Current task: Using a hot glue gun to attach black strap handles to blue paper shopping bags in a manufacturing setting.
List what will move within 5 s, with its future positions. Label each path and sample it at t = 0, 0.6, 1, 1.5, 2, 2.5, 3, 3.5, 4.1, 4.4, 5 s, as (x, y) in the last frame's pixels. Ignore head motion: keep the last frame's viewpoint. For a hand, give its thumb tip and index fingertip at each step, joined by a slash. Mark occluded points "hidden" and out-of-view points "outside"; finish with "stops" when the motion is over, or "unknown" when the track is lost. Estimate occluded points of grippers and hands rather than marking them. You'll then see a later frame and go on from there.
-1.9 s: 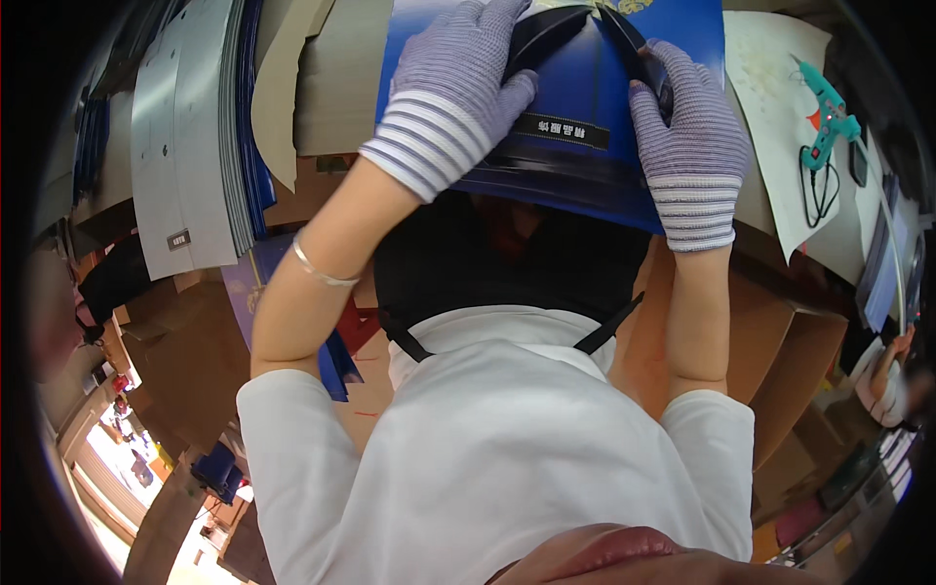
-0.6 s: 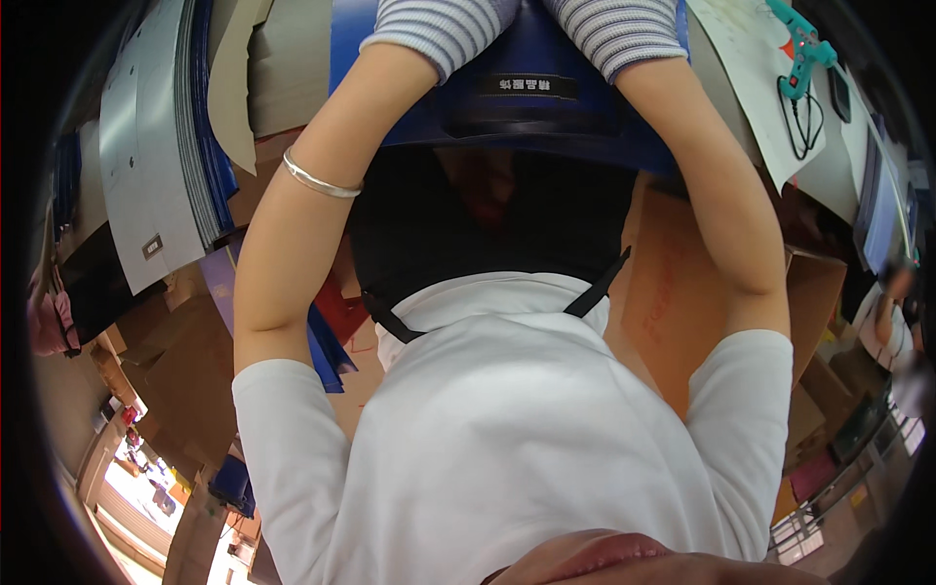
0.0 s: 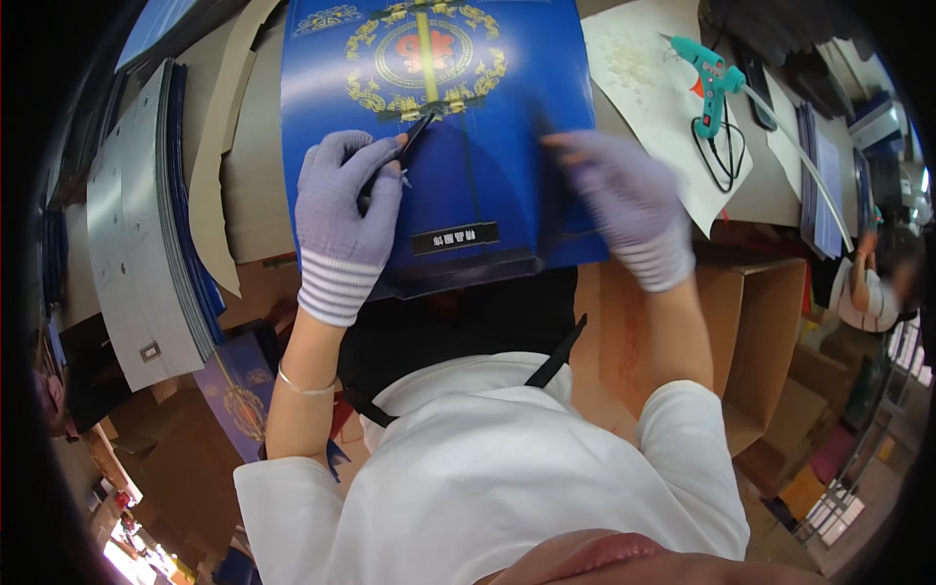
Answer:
teal hot glue gun: (711, 76) (758, 74) (486, 241) (495, 233) (494, 212) (508, 158) (518, 147) (534, 131) (548, 115) (541, 122) (549, 110)
black paper strap handle: (465, 272) (455, 278) (442, 292) (428, 286) (433, 283) (433, 276) (427, 272) (434, 273) stops
left hand: (388, 170)/(393, 137) (352, 164)/(331, 147) (345, 182)/(320, 159) (345, 184)/(321, 160) (348, 183)/(325, 157) (353, 182)/(327, 152) (350, 179)/(326, 155) (348, 175)/(327, 149) (351, 180)/(336, 146) stops
right hand: (579, 162)/(564, 139) (712, 82)/(698, 69) (473, 292)/(473, 242) (483, 257)/(477, 226) (483, 232)/(464, 201) (470, 196)/(481, 169) (476, 191)/(500, 160) (503, 169)/(500, 133) (508, 164)/(527, 132) (502, 172)/(514, 135) (514, 151)/(540, 122)

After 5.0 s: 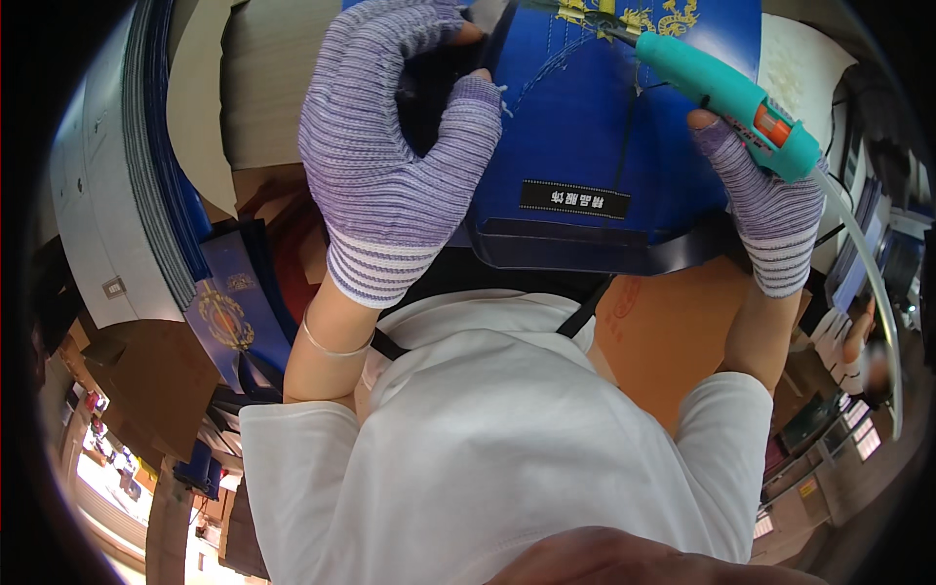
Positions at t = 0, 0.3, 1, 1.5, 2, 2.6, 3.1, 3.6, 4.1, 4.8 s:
teal hot glue gun: (728, 101) (711, 102) (745, 107) (767, 130) (736, 102) (729, 95) (747, 134) (739, 106) (751, 137) (757, 171)
black paper strap handle: (565, 250) (565, 249) (566, 249) (566, 244) (557, 227) (568, 244) stops
left hand: (464, 79)/(457, 22) (506, 94)/(523, 46) (524, 92)/(536, 52) (538, 79)/(556, 44) (546, 58)/(566, 43) (568, 75)/(581, 50) (571, 69)/(584, 48) (564, 78)/(573, 56) (560, 75)/(569, 48) (553, 73)/(565, 48)
right hand: (682, 126)/(708, 103) (666, 128)/(685, 96) (714, 136)/(735, 114) (719, 156)/(741, 123) (707, 134)/(722, 100) (704, 124)/(727, 109) (708, 160)/(733, 132) (703, 130)/(729, 102) (724, 149)/(734, 124) (739, 182)/(740, 162)

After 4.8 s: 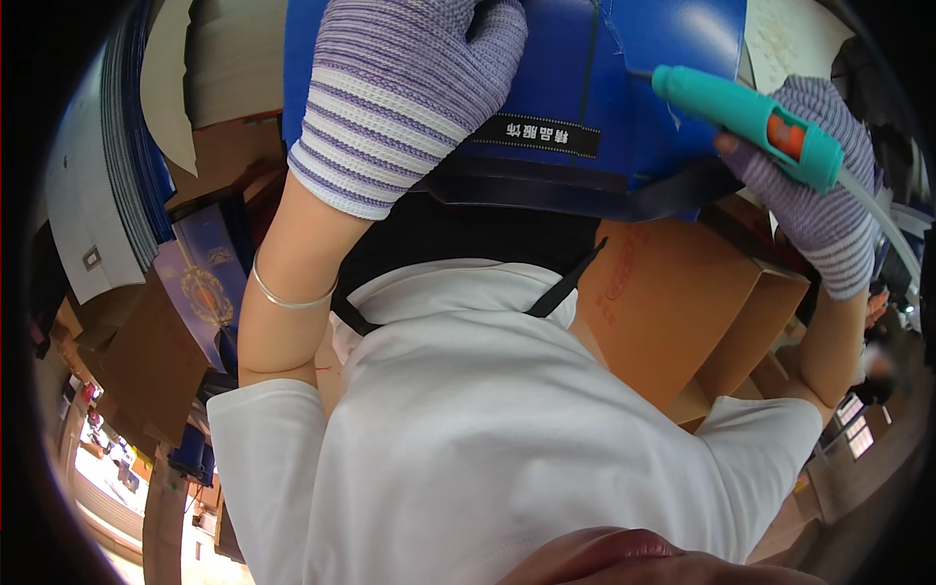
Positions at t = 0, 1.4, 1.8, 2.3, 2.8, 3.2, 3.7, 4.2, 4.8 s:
teal hot glue gun: (749, 120) (747, 175) (741, 180) outside outside (755, 54) (829, 78) (837, 93) (837, 93)
right hand: (730, 131)/(730, 111) (707, 195)/(687, 136) (730, 219)/(732, 167) (689, 30)/(724, 18) (699, 28)/(725, 15) (730, 94)/(752, 74) (813, 80)/(811, 78) (690, 191)/(686, 150) (646, 95)/(656, 45)

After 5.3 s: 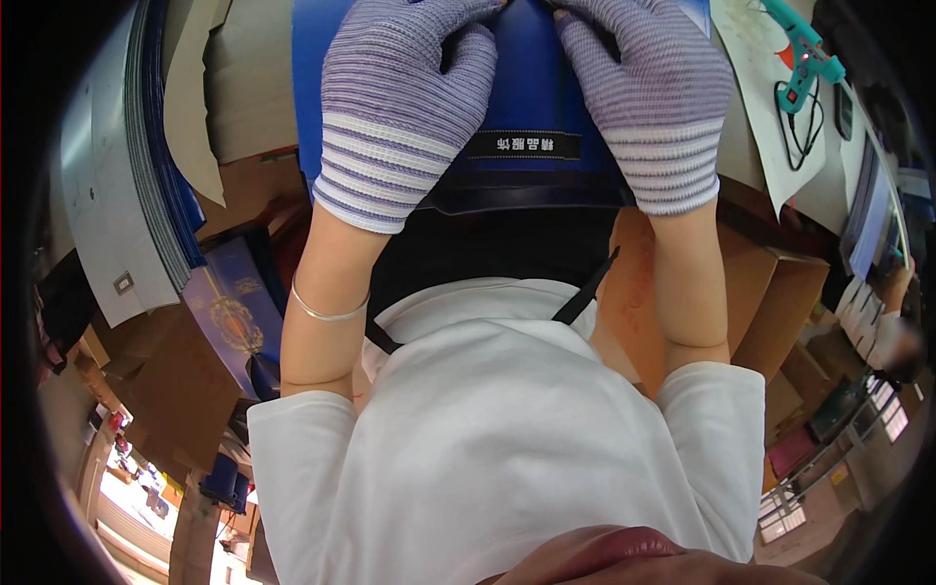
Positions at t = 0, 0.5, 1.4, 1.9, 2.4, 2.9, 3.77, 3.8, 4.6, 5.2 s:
blue paper bag with gold emblem: (524, 26) (524, 26) (524, 26) (524, 26) (521, 6) (305, 1) (263, 338) (258, 308) (248, 344) (248, 344)
black paper strap handle: (524, 192) (518, 189) (517, 230) (525, 248) (533, 214) (399, 452) (300, 417) (290, 390) (285, 425) (285, 425)
left hand: (482, 35)/(497, 2) (482, 36)/(495, 1) (483, 21)/outside (489, 28)/outside (407, 92)/(376, 52) (151, 252)/(146, 177) (203, 323)/(198, 312) (206, 329)/(201, 319) (225, 3)/(209, 5) (172, 61)/(167, 56)
right hand: (569, 13)/outside (558, 24)/outside (560, 8)/outside (577, 17)/outside (695, 62)/(713, 56) (809, 83)/(819, 39) (419, 414)/(378, 396) (421, 447)/(382, 429) (616, 149)/(614, 141) (600, 402)/(564, 375)

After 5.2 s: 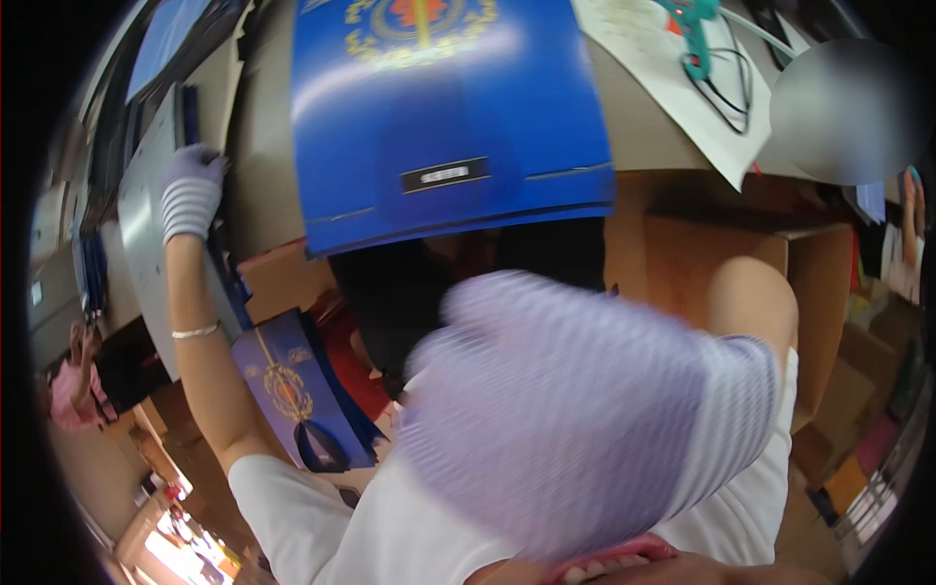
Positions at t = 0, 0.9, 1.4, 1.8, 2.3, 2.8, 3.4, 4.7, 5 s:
teal hot glue gun: (693, 18) (698, 11) (699, 11) (698, 9) (702, 12) (826, 51) (790, 54) (671, 187) (528, 196)
black paper strap handle with tan back: hidden (249, 88) (257, 72) (250, 82) (242, 98) (231, 115) (248, 94) (477, 120) (479, 127)
left hand: (220, 159)/(215, 155) (255, 116)/(243, 117) (260, 107)/(246, 99) (238, 110)/(238, 108) (234, 116)/(228, 117) (206, 94)/(189, 93) (242, 127)/(228, 120) (423, 174)/(419, 145) (407, 193)/(407, 172)
right hand: (553, 404)/(521, 383) (688, 37)/(695, 33) (691, 40)/(692, 34) (688, 39)/(688, 29) (692, 40)/(690, 28) (787, 62)/(796, 47) (749, 64)/(757, 28) (647, 200)/(646, 135) (532, 213)/(555, 174)

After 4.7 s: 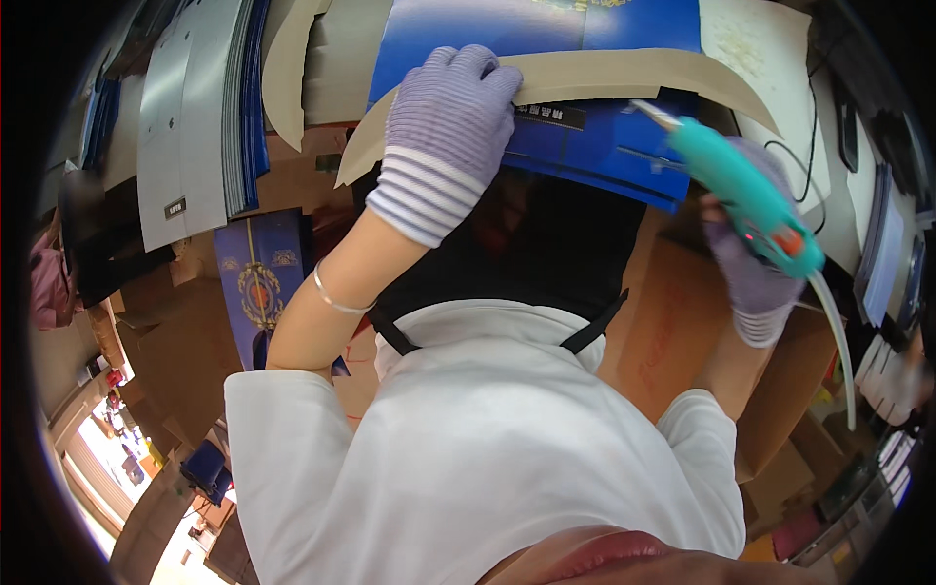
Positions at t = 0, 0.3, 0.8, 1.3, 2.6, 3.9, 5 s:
teal hot glue gun: (743, 193) (621, 152) (656, 157) (676, 166) (676, 167) (807, 90) (807, 90)
black paper strap handle with tan back: (570, 73) (575, 79) (567, 80) (574, 80) (578, 81) (558, 124) (539, 162)
left hand: (497, 104)/(505, 75) (476, 116)/(485, 95) (471, 116)/(479, 96) (469, 116)/(481, 95) (464, 114)/(477, 90) (450, 126)/(475, 92) (427, 151)/(469, 137)
right hand: (705, 202)/(723, 145) (597, 176)/(632, 147) (627, 184)/(661, 164) (649, 188)/(678, 158) (641, 194)/(676, 177) (664, 157)/(648, 125) (642, 187)/(625, 172)

